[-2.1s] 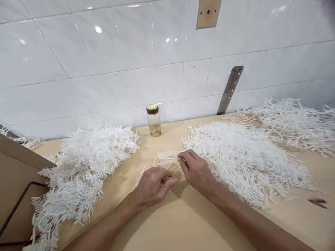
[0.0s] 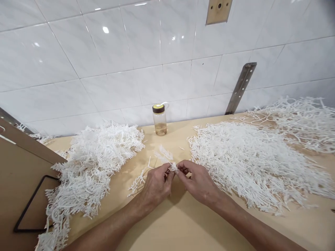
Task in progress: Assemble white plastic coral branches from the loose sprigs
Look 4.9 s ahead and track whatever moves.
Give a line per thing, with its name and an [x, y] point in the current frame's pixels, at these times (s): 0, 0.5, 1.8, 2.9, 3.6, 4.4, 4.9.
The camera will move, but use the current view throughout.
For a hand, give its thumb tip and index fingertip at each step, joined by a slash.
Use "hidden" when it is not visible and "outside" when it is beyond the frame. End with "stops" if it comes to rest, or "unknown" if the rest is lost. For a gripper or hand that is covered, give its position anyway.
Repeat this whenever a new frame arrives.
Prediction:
white plastic coral branch: [171, 165] [174, 164] [176, 172] [175, 171] [172, 171] [171, 168] [170, 167]
left hand: [173, 173]/[174, 178] [171, 165]/[170, 170] [172, 168]/[175, 170] [176, 170]/[171, 173] [174, 164]/[166, 176] [174, 168]/[169, 175] [171, 171]/[166, 178]
right hand: [178, 170]/[177, 174] [182, 164]/[182, 168] [181, 165]/[174, 165] [179, 163]/[179, 168] [178, 169]/[176, 169] [178, 170]/[177, 174] [179, 171]/[177, 174]

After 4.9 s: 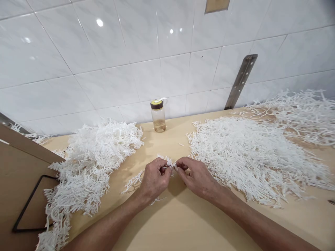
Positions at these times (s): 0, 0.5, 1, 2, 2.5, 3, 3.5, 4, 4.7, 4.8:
white plastic coral branch: [170, 164] [170, 164] [170, 164] [169, 165] [171, 167] [172, 166] [172, 168] [174, 169] stops
left hand: [170, 168]/[166, 175] [171, 167]/[166, 175] [172, 168]/[166, 176] [175, 164]/[168, 172] [174, 170]/[168, 176] [172, 168]/[176, 171] [175, 169]/[168, 175] [180, 171]/[172, 179] [177, 170]/[173, 176] [175, 171]/[175, 176]
right hand: [178, 167]/[177, 171] [176, 167]/[178, 173] [178, 170]/[180, 174] [208, 143]/[210, 139] [182, 169]/[181, 173] [181, 168]/[184, 168] [223, 140]/[218, 135] [178, 170]/[177, 171] [182, 169]/[181, 174] [182, 168]/[181, 173]

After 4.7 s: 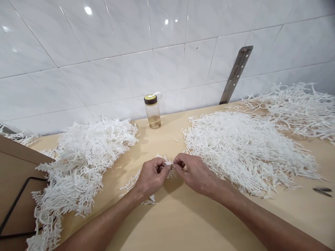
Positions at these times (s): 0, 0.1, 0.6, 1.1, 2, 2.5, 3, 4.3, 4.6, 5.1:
left hand: [171, 167]/[168, 173] [170, 168]/[169, 172] [172, 167]/[166, 175] [174, 170]/[173, 174] [169, 166]/[169, 171] [167, 166]/[171, 169] [168, 169]/[171, 172] [168, 168]/[172, 170] [167, 167]/[171, 171] [166, 158]/[167, 161]
right hand: [176, 165]/[176, 170] [176, 164]/[175, 169] [173, 164]/[173, 161] [177, 165]/[176, 168] [203, 141]/[202, 143] [191, 146]/[189, 145] [174, 163]/[173, 168] [172, 168]/[172, 172] [174, 163]/[173, 170] [231, 117]/[231, 117]

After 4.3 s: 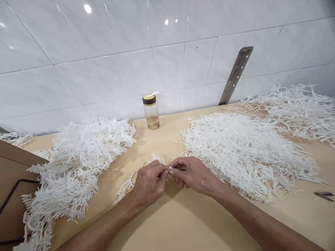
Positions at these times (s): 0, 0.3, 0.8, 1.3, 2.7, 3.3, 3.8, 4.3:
white plastic coral branch: [167, 168] [167, 167] [164, 164] [162, 158] [167, 162] [173, 161] [179, 170] [178, 168]
left hand: [166, 171]/[170, 173] [165, 169]/[169, 174] [164, 161]/[165, 164] [161, 155]/[158, 161] [168, 163]/[166, 162] [172, 162]/[174, 164] [176, 172]/[181, 170] [176, 169]/[178, 171]
right hand: [170, 171]/[170, 175] [173, 166]/[171, 173] [232, 119]/[231, 118] [244, 118]/[240, 115] [174, 158]/[176, 163] [182, 164]/[180, 168] [184, 166]/[182, 170] [184, 165]/[183, 167]

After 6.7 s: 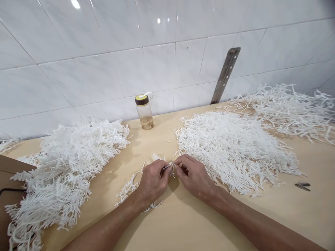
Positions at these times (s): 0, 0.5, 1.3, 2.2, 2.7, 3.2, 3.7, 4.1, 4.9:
left hand: [170, 168]/[170, 173] [169, 173]/[166, 180] [171, 168]/[171, 171] [170, 170]/[171, 173] [171, 171]/[170, 178] [169, 165]/[168, 172] [171, 166]/[172, 168] [171, 169]/[175, 171] [169, 165]/[168, 171]
right hand: [178, 165]/[175, 168] [180, 162]/[182, 167] [178, 162]/[179, 166] [175, 170]/[174, 173] [179, 170]/[179, 172] [209, 147]/[208, 148] [177, 167]/[176, 168] [177, 167]/[175, 171] [175, 167]/[177, 166]

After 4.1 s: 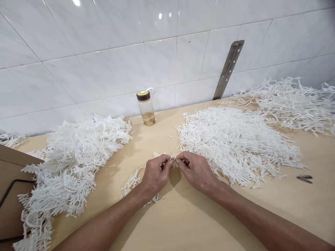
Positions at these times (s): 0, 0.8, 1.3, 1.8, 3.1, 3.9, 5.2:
white plastic coral branch: [172, 160] [170, 158] [172, 160] [169, 157] [165, 155] [174, 159] [175, 161]
left hand: [172, 161]/[176, 164] [170, 157]/[169, 164] [173, 159]/[172, 165] [171, 160]/[170, 165] [174, 167]/[178, 168] [185, 182]/[188, 185] [179, 165]/[173, 167]
right hand: [178, 160]/[177, 164] [176, 160]/[178, 159] [173, 162]/[175, 167] [180, 162]/[181, 163] [182, 161]/[183, 161] [179, 161]/[180, 161] [179, 157]/[179, 157]

